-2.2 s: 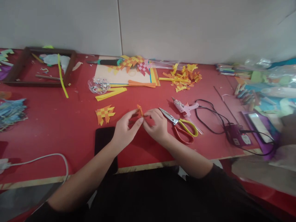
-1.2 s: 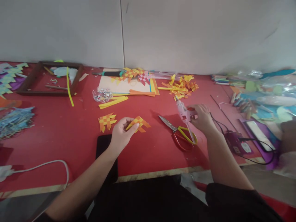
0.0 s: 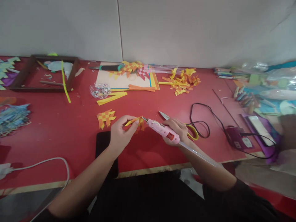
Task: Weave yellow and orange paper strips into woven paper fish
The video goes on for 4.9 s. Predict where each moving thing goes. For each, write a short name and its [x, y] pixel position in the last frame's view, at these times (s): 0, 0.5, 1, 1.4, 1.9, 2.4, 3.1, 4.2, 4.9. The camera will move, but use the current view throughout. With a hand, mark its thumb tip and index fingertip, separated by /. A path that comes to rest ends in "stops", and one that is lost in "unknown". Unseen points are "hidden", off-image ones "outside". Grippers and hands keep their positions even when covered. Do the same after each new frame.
pink hot glue gun: [163, 131] [164, 131] [164, 131] [165, 131] [171, 115] [184, 108] stops
left hand: [137, 121]/[136, 122] [138, 121]/[138, 122] [138, 121]/[137, 122] [137, 121]/[138, 122] [137, 121]/[136, 121] [138, 120]/[135, 119] [139, 122]/[137, 121] [140, 125]/[138, 123] [141, 126]/[142, 125]
right hand: [164, 129]/[162, 127] [165, 129]/[163, 127] [165, 129]/[163, 127] [165, 129]/[164, 127] [179, 118]/[174, 111] [162, 113]/[161, 110] [149, 119]/[148, 121] [146, 121]/[144, 121] [146, 124]/[145, 122]

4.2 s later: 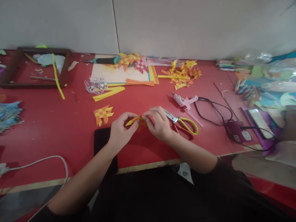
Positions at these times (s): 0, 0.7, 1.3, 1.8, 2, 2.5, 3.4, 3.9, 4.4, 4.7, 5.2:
woven yellow and orange paper fish: [138, 120] [138, 121] [138, 121] [138, 121] [138, 121] [138, 122] [138, 121] [143, 122] [144, 126] stops
left hand: [139, 121]/[137, 119] [140, 122]/[141, 121] stops
right hand: [145, 117]/[143, 117] [145, 120]/[143, 117] [146, 120]/[144, 118] [147, 121]/[146, 120] [146, 120]/[146, 120] [147, 121]/[146, 121] [144, 125]/[145, 115] [148, 122]/[146, 121] [146, 121]/[145, 121] [148, 121]/[146, 120] [149, 120]/[148, 120]

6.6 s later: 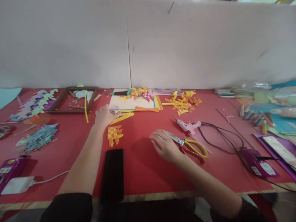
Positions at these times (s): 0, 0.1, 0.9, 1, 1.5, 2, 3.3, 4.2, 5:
clear bag of googly eyes: [114, 110] [114, 110] [118, 106] stops
bunch of yellow paper strips: [122, 118] [122, 118] [123, 117] [122, 116] [124, 116] [129, 116] [130, 116] [124, 118] [122, 120]
yellow paper strip: hidden hidden hidden hidden [122, 114] [142, 133] stops
left hand: [118, 115]/[110, 105] [118, 115]/[108, 104] [120, 111]/[118, 105] [121, 117]/[120, 111] [120, 118]/[118, 114] [128, 114]/[127, 110] [132, 117]/[131, 113] [126, 114]/[125, 113] [143, 129]/[141, 126]
right hand: [153, 139]/[149, 139] [146, 134]/[141, 134] [124, 119]/[124, 114] unknown

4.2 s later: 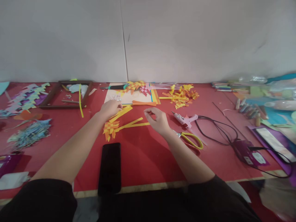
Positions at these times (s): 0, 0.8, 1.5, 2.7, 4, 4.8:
scissors with yellow and red handles: [183, 136] [183, 136] [183, 136] [183, 136] [183, 136] [176, 136]
bunch of yellow paper strips: [121, 113] [118, 114] [127, 110] [125, 107] [119, 108] [112, 111]
yellow paper strip: [140, 125] [140, 125] [134, 127] [136, 126] [136, 126] [145, 128]
yellow paper strip: [130, 124] [130, 124] [129, 131] [132, 129] [133, 129] [144, 128]
yellow paper strip: hidden [137, 129] [135, 132] [137, 130] [138, 129] [145, 126]
left hand: [122, 109]/[121, 107] [139, 124]/[138, 120] [129, 119]/[128, 116] [124, 109]/[123, 105] [117, 110]/[120, 102] [137, 132]/[137, 132]
right hand: [146, 113]/[144, 113] [155, 134]/[152, 135] [143, 126]/[138, 124] [145, 125]/[141, 126] [145, 125]/[141, 126] [166, 127]/[166, 129]

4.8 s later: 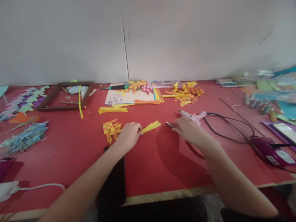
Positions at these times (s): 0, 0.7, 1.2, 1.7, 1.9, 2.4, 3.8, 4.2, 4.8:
scissors with yellow and red handles: [185, 135] [201, 140] stops
yellow paper strip: [149, 128] [145, 134] [151, 144] [144, 138] [145, 142] stops
yellow paper strip: [150, 126] [149, 128] [155, 134] [156, 135] [162, 142] [156, 132] [161, 137] [155, 142] [151, 136]
left hand: [141, 133]/[141, 133] [147, 130]/[144, 129] [157, 136]/[152, 134] [152, 132]/[148, 131] [151, 134]/[148, 125] [161, 144]/[157, 136] [149, 127]/[145, 132] [148, 127]/[143, 128] [149, 130]/[147, 129]
right hand: [172, 127]/[172, 128] [159, 120]/[158, 120] [155, 129]/[160, 116] [160, 124]/[162, 124] [158, 127]/[158, 126] [164, 125]/[163, 122] [172, 137]/[155, 135] [157, 142]/[146, 141] [153, 142]/[151, 141]

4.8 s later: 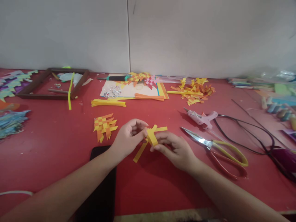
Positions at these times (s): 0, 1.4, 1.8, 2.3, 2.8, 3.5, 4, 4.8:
yellow paper strip: [143, 146] [143, 146] [143, 146] [143, 146] [143, 146] [147, 153] [157, 137] [155, 133]
yellow paper strip: [152, 138] [157, 134] [157, 130] [156, 129] [154, 129] [139, 120] stops
left hand: [150, 130]/[147, 128] [152, 131]/[146, 125] [150, 129]/[143, 123] [148, 128]/[143, 124] [148, 126]/[142, 125] [134, 124]/[135, 117] [154, 138]/[150, 132] [152, 130]/[148, 125]
right hand: [155, 145]/[151, 144] [158, 137]/[162, 135] [162, 131]/[166, 129] [165, 129]/[167, 130] [165, 128]/[166, 127] [151, 145]/[149, 147] [163, 136]/[163, 138] [162, 133]/[157, 133]

